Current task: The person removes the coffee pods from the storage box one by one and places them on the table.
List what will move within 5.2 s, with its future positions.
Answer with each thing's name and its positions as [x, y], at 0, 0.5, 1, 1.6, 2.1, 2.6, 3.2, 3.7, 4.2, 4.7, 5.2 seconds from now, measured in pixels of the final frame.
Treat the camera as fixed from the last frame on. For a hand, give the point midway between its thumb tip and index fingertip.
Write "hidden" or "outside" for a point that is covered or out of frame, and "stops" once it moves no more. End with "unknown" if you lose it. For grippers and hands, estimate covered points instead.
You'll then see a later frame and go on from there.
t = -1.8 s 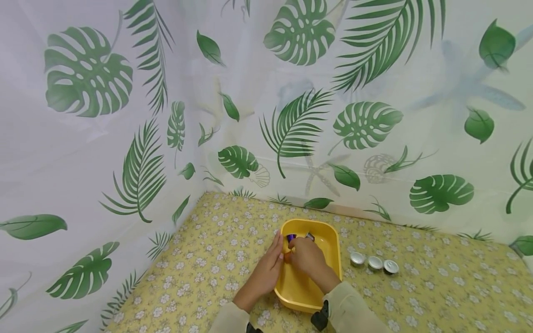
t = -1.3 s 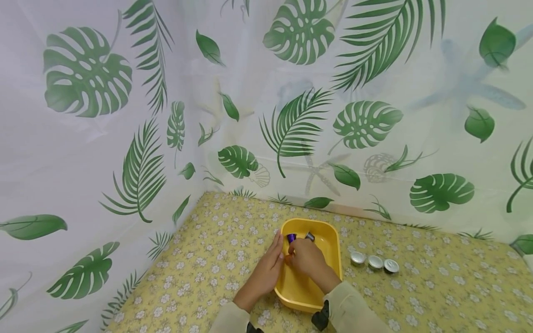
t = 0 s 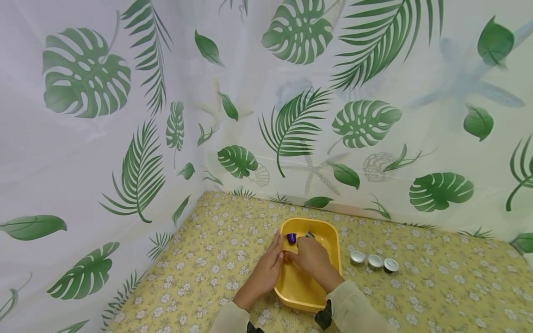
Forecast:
copper coffee pod with foil lid: hidden hidden hidden hidden [289, 254] [296, 251] [306, 246] [313, 246] [322, 249] [330, 253] [339, 257]
right hand: [297, 247] [294, 251] [292, 247] [291, 249] [292, 252] [298, 245] [306, 240] [312, 239] [321, 240] [330, 244] [338, 247]

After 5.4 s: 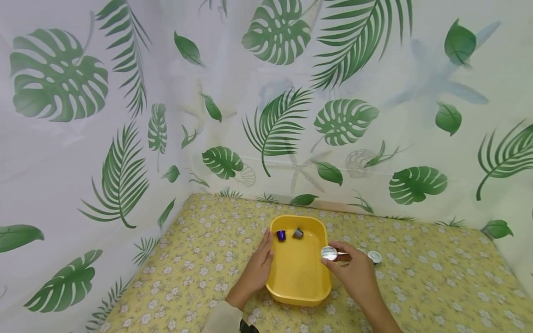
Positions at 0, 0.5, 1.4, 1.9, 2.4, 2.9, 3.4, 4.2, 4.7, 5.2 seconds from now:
copper coffee pod with foil lid: [330, 253] [341, 255] [349, 265] [346, 267] [345, 267] stops
right hand: [328, 244] [338, 245] [347, 256] [345, 257] [343, 258] [342, 257] [343, 257] [348, 255] [337, 240] [321, 229]

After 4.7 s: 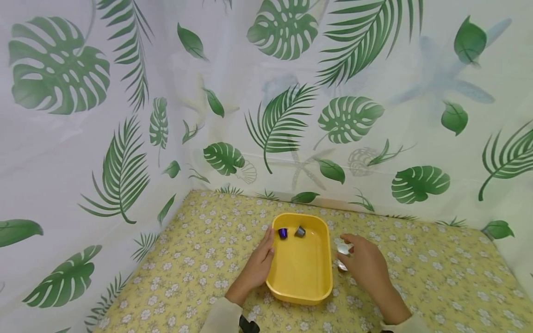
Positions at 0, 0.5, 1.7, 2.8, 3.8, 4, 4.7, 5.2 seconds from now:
gray coffee pod with foil lid: [300, 232] [300, 232] [300, 232] [300, 235] [299, 242] [298, 244] stops
right hand: [339, 239] [322, 228] [304, 225] [299, 228] [299, 238] [299, 239] stops

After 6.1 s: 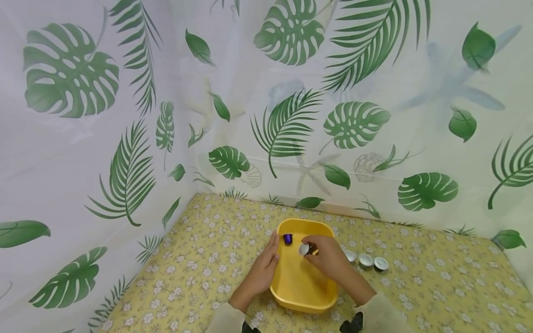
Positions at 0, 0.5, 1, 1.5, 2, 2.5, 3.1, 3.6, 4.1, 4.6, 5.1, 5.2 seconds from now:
gray coffee pod with foil lid: [306, 250] [314, 249] [318, 251] [326, 255] [335, 262] [344, 265] [352, 271] [362, 274] [367, 276] [370, 280] stops
right hand: [308, 243] [315, 242] [320, 244] [328, 247] [336, 253] [344, 256] [350, 261] [361, 263] [366, 268] [368, 272] stops

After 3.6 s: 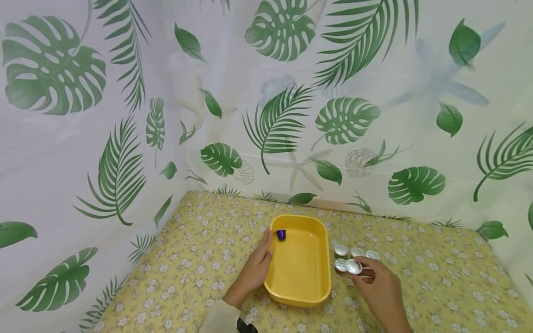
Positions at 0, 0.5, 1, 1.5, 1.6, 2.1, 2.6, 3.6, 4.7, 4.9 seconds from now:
right hand: [352, 257] [358, 261] [360, 266] [359, 267] [359, 267] [358, 266] [357, 265] [361, 265] [341, 245] [337, 238]

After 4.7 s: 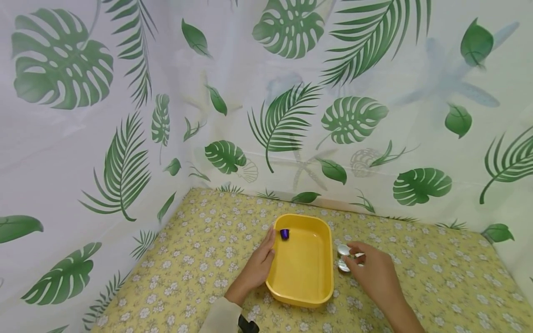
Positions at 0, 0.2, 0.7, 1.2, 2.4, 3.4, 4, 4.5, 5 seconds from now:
right hand: [345, 245] [341, 238] [332, 229] [324, 223] [304, 208] [297, 209] [296, 216] [294, 224] [293, 230]

